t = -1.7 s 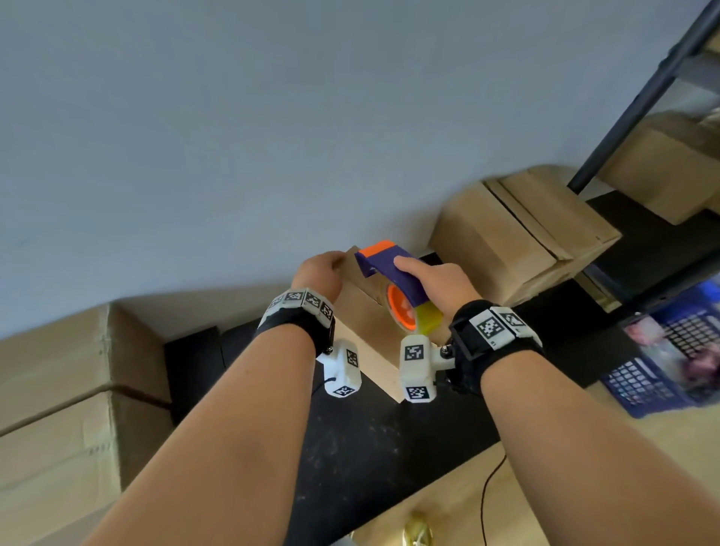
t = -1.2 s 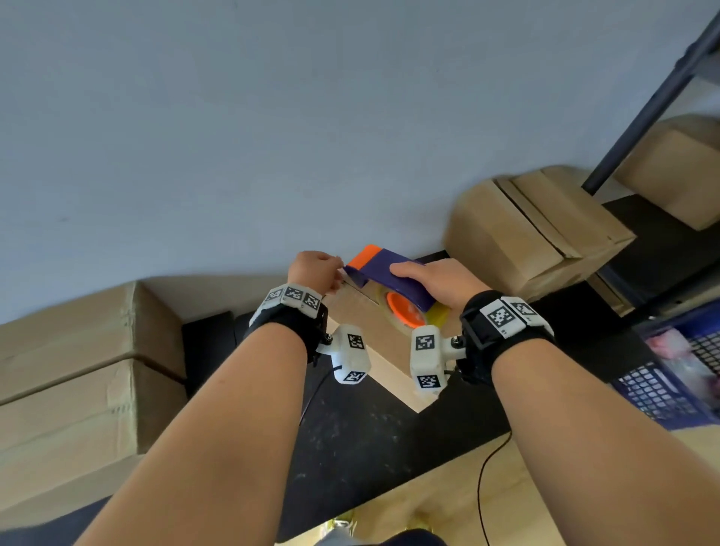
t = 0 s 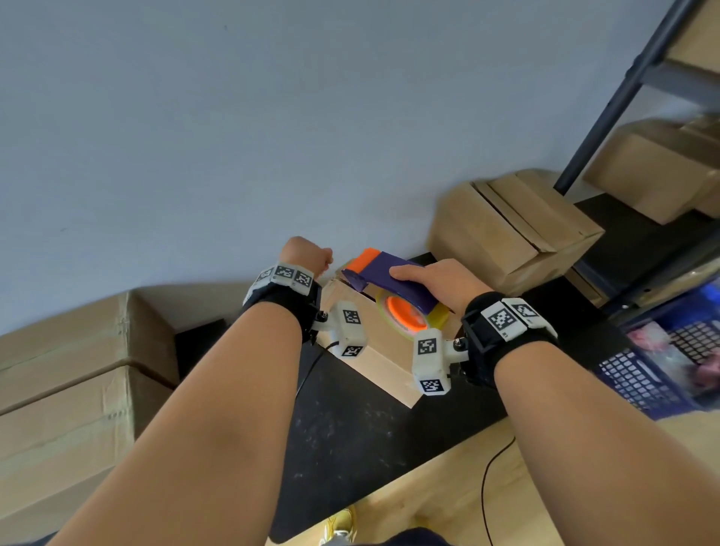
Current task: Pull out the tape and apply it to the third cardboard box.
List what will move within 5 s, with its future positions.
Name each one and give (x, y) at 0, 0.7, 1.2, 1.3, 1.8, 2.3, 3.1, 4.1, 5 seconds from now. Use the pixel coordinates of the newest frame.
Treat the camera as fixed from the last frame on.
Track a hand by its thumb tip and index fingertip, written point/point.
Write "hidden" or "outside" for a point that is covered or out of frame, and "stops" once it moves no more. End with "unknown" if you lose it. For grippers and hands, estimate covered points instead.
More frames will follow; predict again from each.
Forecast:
purple and orange tape dispenser: (398, 293) (395, 299) (395, 299) (395, 299) (393, 298) (464, 339) (485, 353) (488, 364) (487, 364)
left hand: (327, 260)/(326, 268) (309, 280)/(313, 287) (331, 296)/(326, 289) (321, 285)/(324, 286) (331, 301)/(346, 276) (333, 306)/(345, 275) (391, 315)/(372, 290) (420, 322)/(411, 294) (423, 322)/(410, 294)
right hand: (389, 269)/(401, 289) (381, 278)/(403, 291) (382, 278)/(403, 294) (381, 278)/(401, 295) (382, 281)/(400, 284) (451, 323)/(470, 327) (477, 335)/(491, 338) (480, 348)/(493, 361) (475, 349)/(489, 359)

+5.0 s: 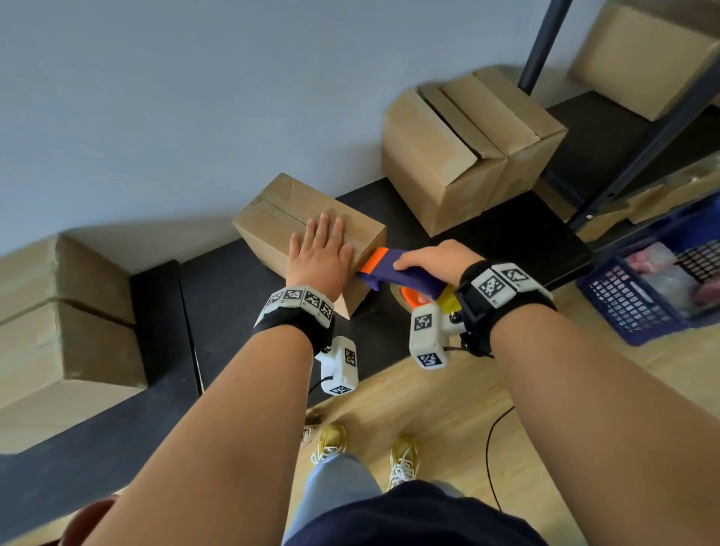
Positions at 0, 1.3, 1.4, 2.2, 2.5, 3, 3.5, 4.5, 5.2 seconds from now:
purple and orange tape dispenser: (407, 279) (425, 285) (422, 279) (411, 244) (410, 229) (412, 233) (430, 261) (414, 269) (397, 264)
small cardboard box: (309, 240) (308, 237) (307, 238) (298, 267) (284, 254) stops
left hand: (347, 242)/(337, 215) (362, 249)/(359, 252) (350, 244)/(351, 237) (361, 260)/(334, 236) (340, 204)/(354, 230) (345, 223)/(351, 219) (313, 181)/(314, 191) (313, 195)/(317, 194) (344, 213)/(324, 186)
right hand: (393, 264)/(412, 274) (413, 268)/(432, 277) (412, 261)/(431, 269) (400, 219)/(420, 241) (403, 206)/(416, 232) (401, 208)/(414, 233) (421, 234)/(437, 260) (409, 247)/(422, 271) (392, 245)/(408, 271)

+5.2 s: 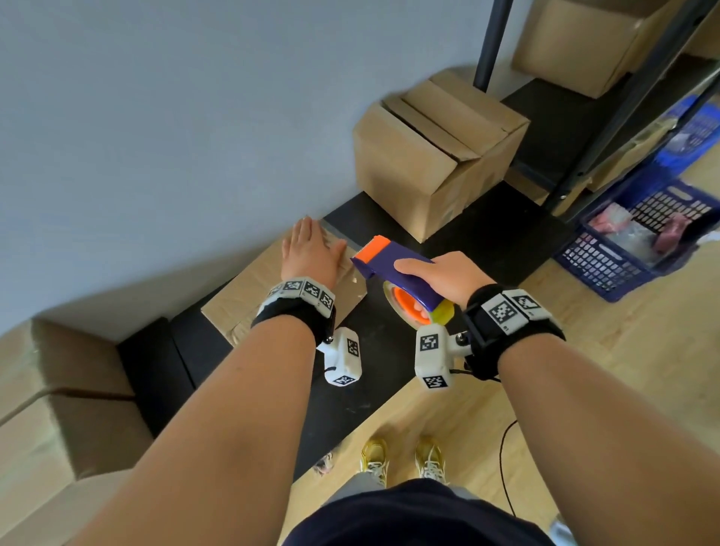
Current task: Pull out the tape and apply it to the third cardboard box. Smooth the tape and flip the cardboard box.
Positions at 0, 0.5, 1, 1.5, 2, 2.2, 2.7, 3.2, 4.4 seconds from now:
purple and orange tape dispenser: (406, 281) (426, 297) (399, 268) (423, 281) (410, 275) (404, 275) (389, 266) stops
small cardboard box: (283, 289) (283, 289) (283, 289) (283, 289) (283, 289) (285, 290) (318, 313) (333, 329) (332, 328)
left hand: (338, 238)/(310, 214) (338, 239)/(311, 215) (339, 239)/(312, 216) (341, 243)/(313, 221) (341, 240)/(311, 218) (334, 235)/(309, 214) (295, 258)/(276, 253) (281, 270)/(292, 253) (326, 264)/(299, 267)
right hand: (397, 263)/(416, 285) (412, 280)/(431, 298) (391, 248)/(404, 260) (410, 267)/(429, 279) (398, 302)/(411, 289) (402, 279)/(416, 279) (346, 257)/(354, 265) (359, 261)/(337, 251) (343, 250)/(341, 253)

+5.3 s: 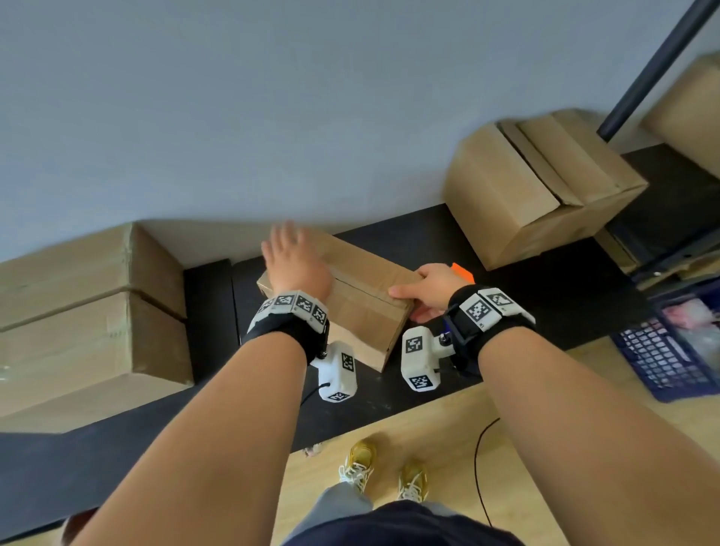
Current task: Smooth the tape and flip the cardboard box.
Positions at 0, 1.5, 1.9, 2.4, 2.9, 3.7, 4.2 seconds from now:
purple and orange tape dispenser: (458, 288) (472, 296) (478, 277) (473, 264) (461, 264) (469, 287) (465, 287)
small cardboard box: (341, 295) (374, 264) (364, 282) stops
left hand: (314, 257)/(307, 223) (394, 256)/(350, 231) (387, 256)/(349, 233) (410, 207)/(426, 240) (390, 234)/(397, 239) (375, 191)/(373, 209) (368, 208)/(363, 222)
right hand: (387, 293)/(402, 289) (459, 303)/(468, 320) (484, 262)/(475, 274) (472, 233)/(469, 258) (452, 238)/(452, 263) (461, 265)/(467, 297) (458, 265)/(464, 297)

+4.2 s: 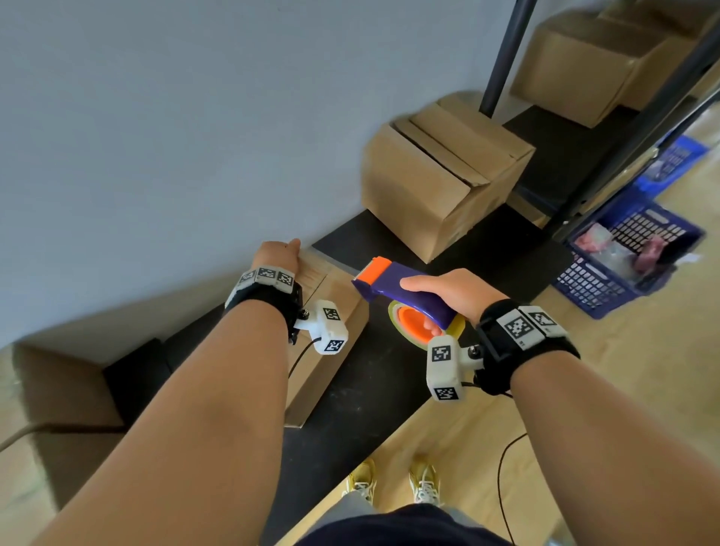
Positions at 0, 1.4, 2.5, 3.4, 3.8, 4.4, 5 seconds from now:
purple and orange tape dispenser: (411, 299) (403, 321) (405, 328) (420, 317) (418, 299) (410, 291) (410, 291)
small cardboard box: (313, 332) (313, 332) (313, 332) (313, 332) (313, 332) (312, 357) (324, 391)
left hand: (291, 242)/(291, 257) (337, 264)/(301, 244) (336, 268)/(296, 249) (337, 269)/(297, 250) (323, 270)/(293, 250) (294, 274)/(291, 266) (271, 303)/(282, 287)
right hand: (397, 279)/(413, 306) (396, 303)/(405, 330) (398, 302)/(401, 323) (408, 311)/(427, 317) (405, 321)/(421, 315) (377, 289)/(383, 298) (345, 284)/(344, 281)

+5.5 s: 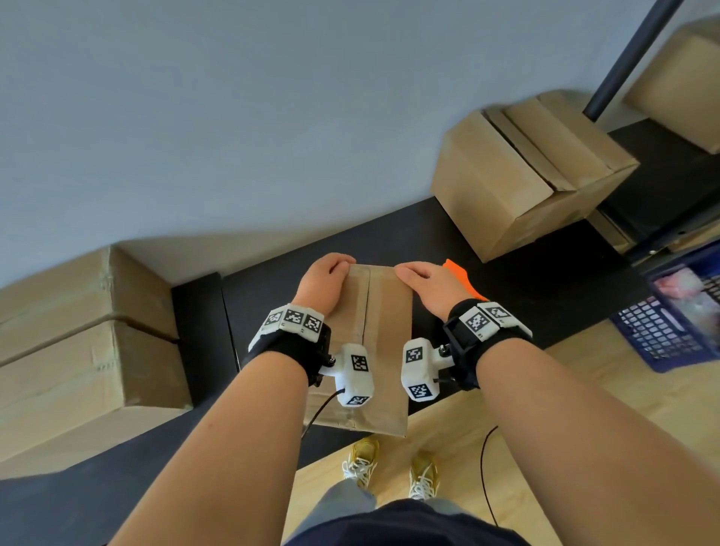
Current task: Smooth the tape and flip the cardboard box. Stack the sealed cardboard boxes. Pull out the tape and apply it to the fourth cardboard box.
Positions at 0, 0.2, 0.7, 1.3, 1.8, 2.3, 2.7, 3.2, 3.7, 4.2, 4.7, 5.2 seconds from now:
purple and orange tape dispenser: (461, 281) (461, 281) (461, 281) (461, 281) (461, 281) (461, 281) (461, 281) (480, 291) (494, 284) (532, 279) (510, 280) (510, 280)
small cardboard box: (366, 341) (364, 342) (368, 343) (353, 325) (306, 258) (230, 267) (214, 272) (196, 277) stops
cardboard box with loose flaps: (502, 182) (502, 182) (502, 182) (502, 182) (502, 182) (502, 182) (502, 182) (502, 182) (502, 182) (502, 182) (497, 179) (479, 172)
left hand: (342, 262)/(355, 259) (342, 260)/(348, 252) (363, 267)/(346, 268) (332, 253)/(301, 238) (249, 295)/(234, 290) (167, 323)/(159, 321) (215, 284)/(217, 266) (375, 247)/(371, 236) (411, 273)/(411, 265) (462, 219)/(459, 206) (503, 195)/(476, 175) (477, 206)/(469, 202)
right hand: (400, 267)/(395, 267) (399, 264)/(396, 267) (390, 271)/(391, 274) (391, 267)/(393, 274) (359, 254)/(361, 263) (282, 256)/(280, 252) (329, 260)/(322, 258) (446, 307)/(473, 311) (465, 325)/(479, 320) (522, 269)/(537, 272) (564, 182)/(560, 188) (532, 184)/(535, 169)

